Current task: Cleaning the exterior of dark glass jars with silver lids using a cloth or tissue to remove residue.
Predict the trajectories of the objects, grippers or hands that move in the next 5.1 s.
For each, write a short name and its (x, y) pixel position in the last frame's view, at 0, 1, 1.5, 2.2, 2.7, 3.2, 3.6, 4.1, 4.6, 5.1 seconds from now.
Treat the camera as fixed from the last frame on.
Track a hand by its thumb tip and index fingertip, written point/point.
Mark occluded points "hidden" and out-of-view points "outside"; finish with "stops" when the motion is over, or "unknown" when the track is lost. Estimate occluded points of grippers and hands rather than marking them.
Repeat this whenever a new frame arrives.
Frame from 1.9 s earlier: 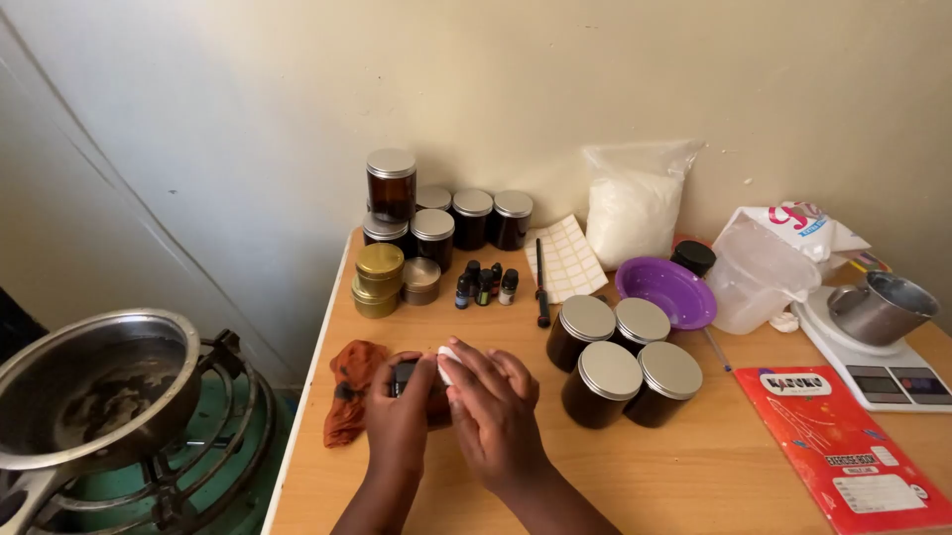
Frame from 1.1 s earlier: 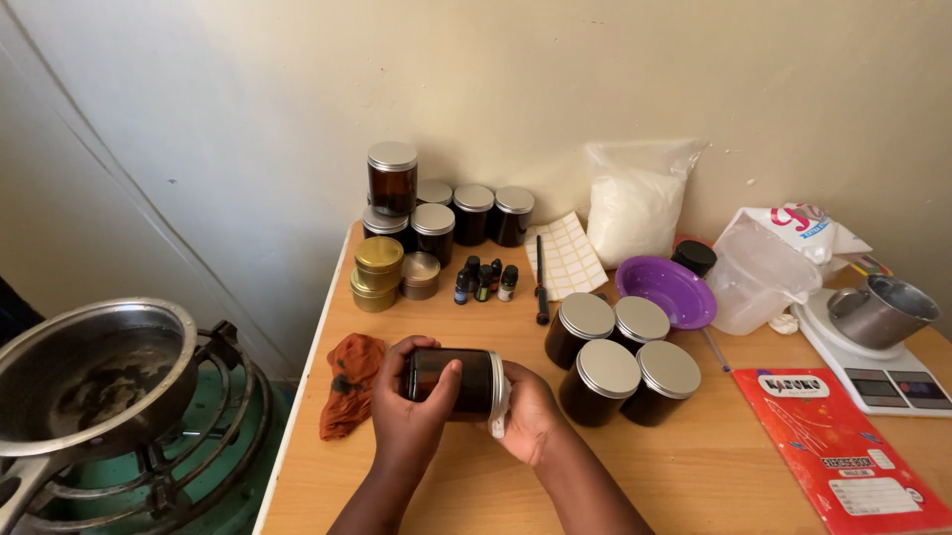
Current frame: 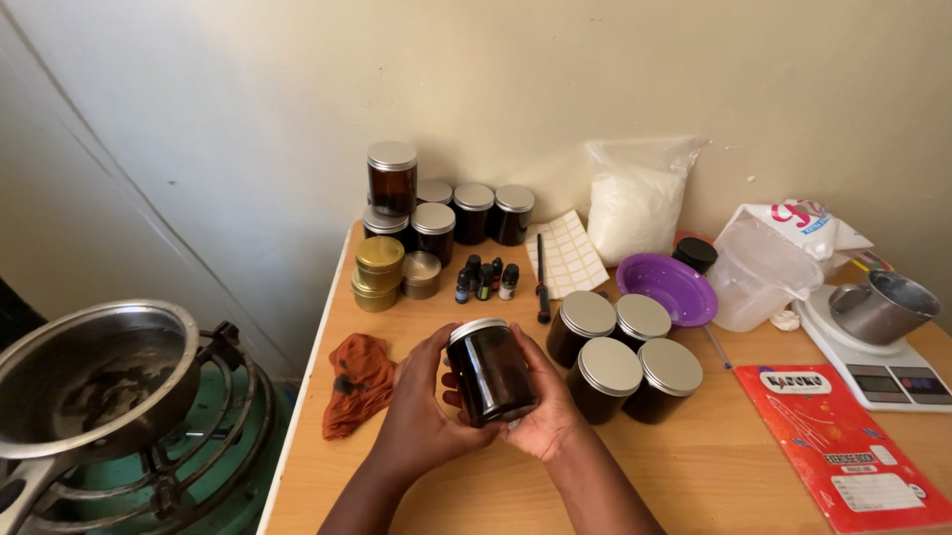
amber glass jar with silver lid: (491, 372) (452, 357) (432, 344) (442, 353) (449, 361) (459, 362) (454, 360) (435, 350) (438, 348) (450, 361)
white tissue: hidden (451, 382) (515, 333) (517, 342) (518, 347) (516, 385) (515, 355) (506, 352) (533, 324) (508, 335)
left hand: (494, 428)/(459, 329) (471, 399)/(430, 315) (461, 375)/(394, 313) (472, 385)/(410, 316) (416, 366)/(451, 333) (427, 360)/(456, 338) (425, 360)/(457, 338) (394, 350)/(440, 326) (396, 344)/(442, 329) (409, 357)/(457, 341)
right hand: (513, 326)/(460, 347) (474, 388)/(445, 377) (526, 338)/(526, 320) (472, 362)/(462, 321) (502, 337)/(503, 336) (516, 334)/(506, 339) (511, 335)/(517, 321) (518, 332)/(518, 321) (540, 326)/(553, 314) (521, 328)/(509, 329)

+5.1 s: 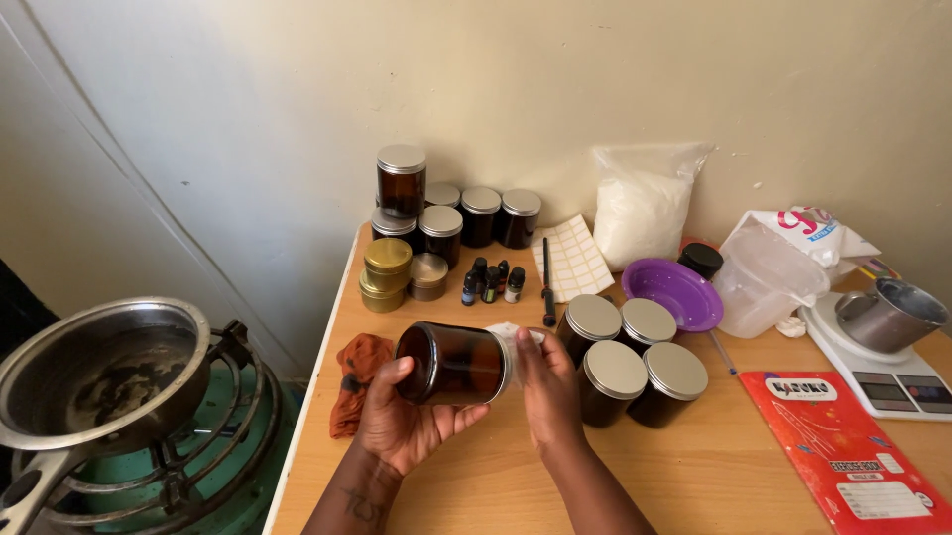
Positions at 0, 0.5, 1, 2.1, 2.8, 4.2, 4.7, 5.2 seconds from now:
amber glass jar with silver lid: (454, 364) (461, 367) (463, 360) (461, 369) (483, 368) (460, 373) (479, 374) (479, 361)
white tissue: (512, 339) (495, 331) (537, 337) (474, 319) hidden (472, 331) (486, 343) (498, 353)
left hand: (413, 360)/(461, 344) (426, 366)/(465, 349) (473, 395)/(433, 318) (489, 405)/(445, 325) (491, 417)/(455, 322) (486, 398)/(448, 328) (489, 415)/(457, 328) (480, 408)/(444, 317)
right hand: (525, 332)/(513, 333) (501, 353)/(497, 334) (543, 328)/(552, 307) (477, 366)/(473, 317) (543, 328)/(485, 343) (479, 367)/(475, 317) (551, 321)/(474, 332) (544, 328)/(485, 337)

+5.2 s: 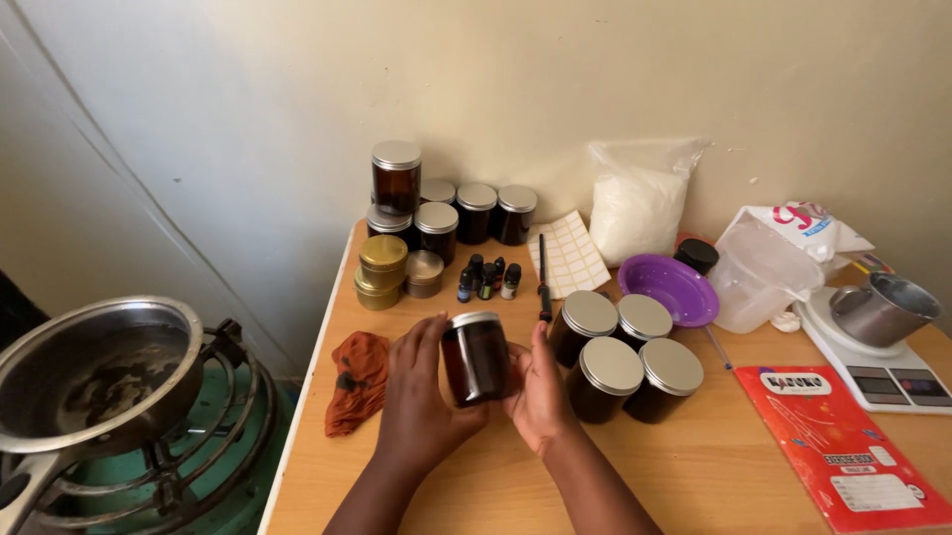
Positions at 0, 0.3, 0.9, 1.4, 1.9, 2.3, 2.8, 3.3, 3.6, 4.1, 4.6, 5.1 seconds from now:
amber glass jar with silver lid: (478, 358) (469, 365) (458, 362) (457, 369) (483, 378) (490, 375) (449, 341) (430, 343) (432, 342) (450, 350) stops
white tissue: (497, 350) (505, 356) (452, 346) (469, 335) (475, 361) (479, 378) (484, 398) (483, 357) (442, 369) (493, 361) (470, 350) (440, 373)
left hand: (479, 405)/(443, 315) (477, 407)/(440, 322) (464, 378)/(442, 333) (472, 396)/(444, 327) (494, 414)/(460, 331) (507, 425)/(461, 327) (475, 377)/(403, 310) (457, 370)/(386, 317) (442, 371)/(393, 319) (473, 386)/(415, 314) (471, 381)/(413, 319) (453, 379)/(418, 318)
right hand: (543, 325)/(484, 334) (521, 336)/(486, 321) (463, 380)/(453, 341) (475, 368)/(467, 331) (509, 337)/(502, 340) (493, 357)/(476, 361) (484, 373)/(469, 381) (502, 352)/(487, 345) (456, 390)/(438, 371) (516, 340)/(520, 328) (470, 371)/(474, 334) (459, 404)/(431, 391)

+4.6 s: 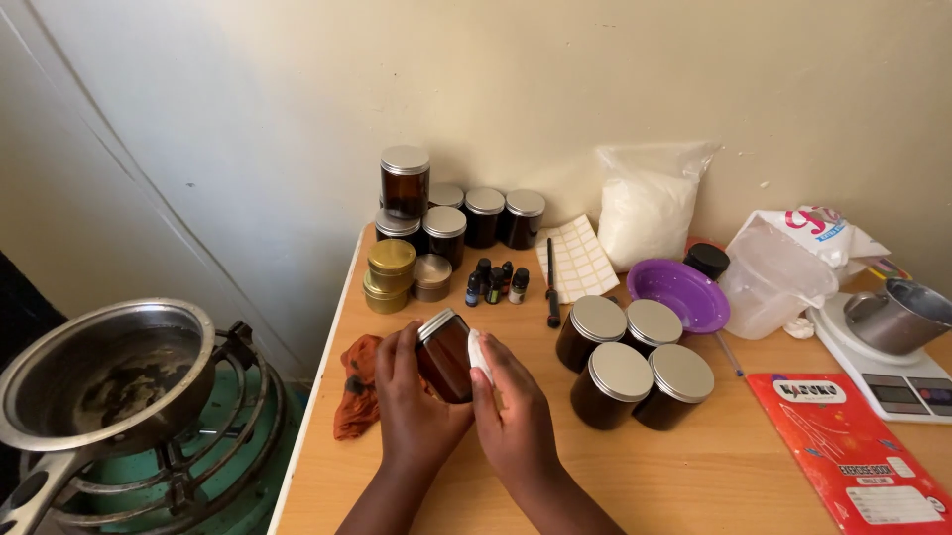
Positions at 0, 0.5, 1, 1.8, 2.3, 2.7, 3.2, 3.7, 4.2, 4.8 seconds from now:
amber glass jar with silver lid: (449, 357) (451, 350) (429, 339) (449, 357) (481, 378) (501, 395) (445, 345) (444, 352) (421, 340) (457, 358)
white tissue: (478, 354) (447, 377) (526, 355) (481, 347) (497, 334) (496, 353) (496, 376) (474, 351) (515, 357) (474, 377)
left hand: (478, 385)/(420, 322) (460, 382)/(425, 321) (459, 366)/(383, 325) (472, 394)/(418, 319) (488, 424)/(463, 337) (503, 444)/(481, 340) (476, 387)/(391, 319) (480, 382)/(411, 325) (443, 358)/(383, 328) (453, 353)/(460, 353)
right hand: (477, 375)/(481, 337) (466, 407)/(439, 395) (551, 348)/(525, 343) (487, 363)/(481, 329) (507, 345)/(498, 316) (510, 353)/(481, 355) (506, 353)/(498, 367) (487, 375)/(471, 340) (545, 348)/(515, 344) (475, 387)/(472, 343)

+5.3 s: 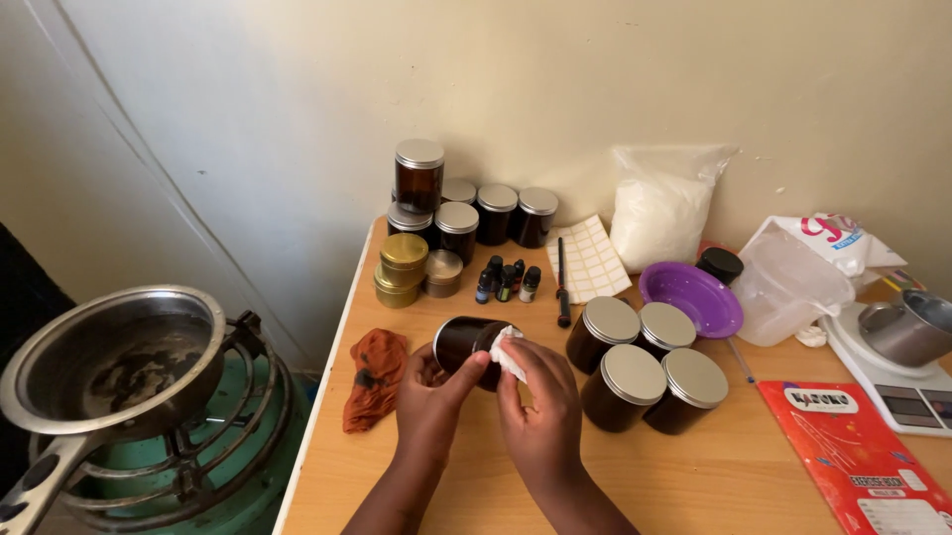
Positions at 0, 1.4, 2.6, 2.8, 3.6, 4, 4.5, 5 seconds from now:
amber glass jar with silver lid: (473, 351) (481, 355) (451, 336) (457, 336) (455, 336) (470, 349) (477, 357) (487, 372)
white tissue: (507, 354) (518, 351) (494, 362) (478, 383) (528, 350) (508, 355) (519, 354) (520, 381)
left hand: (481, 356)/(458, 346) (482, 358)/(472, 348) (440, 342)/(429, 335) (447, 347)/(431, 336) (481, 373)/(419, 309) (496, 388)/(438, 314) (504, 398)/(440, 307) (514, 433)/(465, 310)
right hand: (507, 366)/(504, 341) (525, 366)/(513, 348) (504, 381)/(491, 351) (484, 397)/(475, 369) (556, 345)/(570, 323) (525, 349)/(511, 335) (533, 346)/(517, 341) (514, 363)/(511, 364)

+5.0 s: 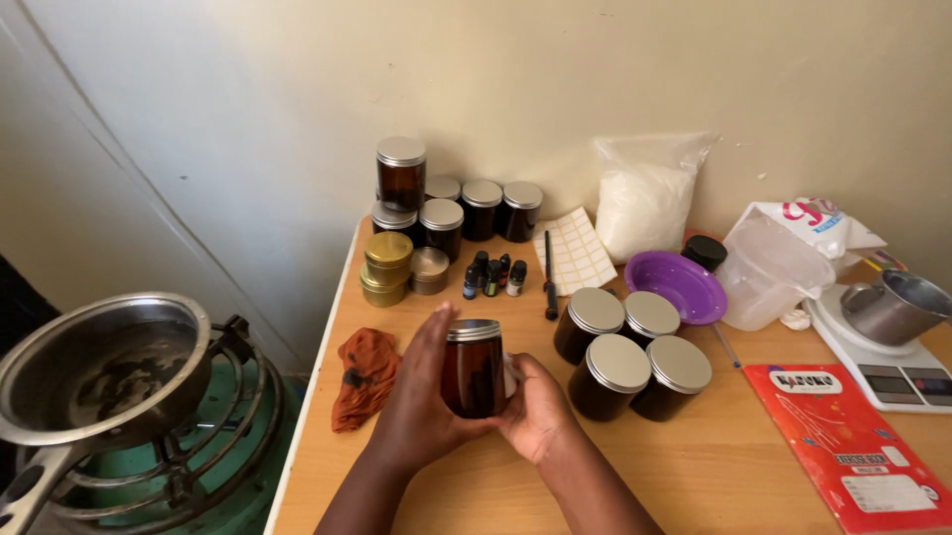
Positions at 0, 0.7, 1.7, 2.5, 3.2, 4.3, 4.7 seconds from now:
amber glass jar with silver lid: (474, 367) (456, 365) (455, 339) (432, 361) (447, 371) (451, 384) (457, 389)
white tissue: (510, 374) (460, 354) hidden (512, 328) (486, 336) (470, 357) (474, 389)
left hand: (503, 426)/(450, 306) (487, 397)/(436, 311) (465, 381)/(406, 287) (355, 349)/(417, 323) (402, 338)/(429, 330) (407, 338)/(462, 331) (425, 338)/(472, 356)
right hand: (504, 357)/(500, 359) (479, 378)/(452, 351) (485, 353)/(465, 351) (519, 347)/(525, 324) (475, 370)/(486, 319) (469, 387)/(461, 347) (477, 433)/(476, 407)

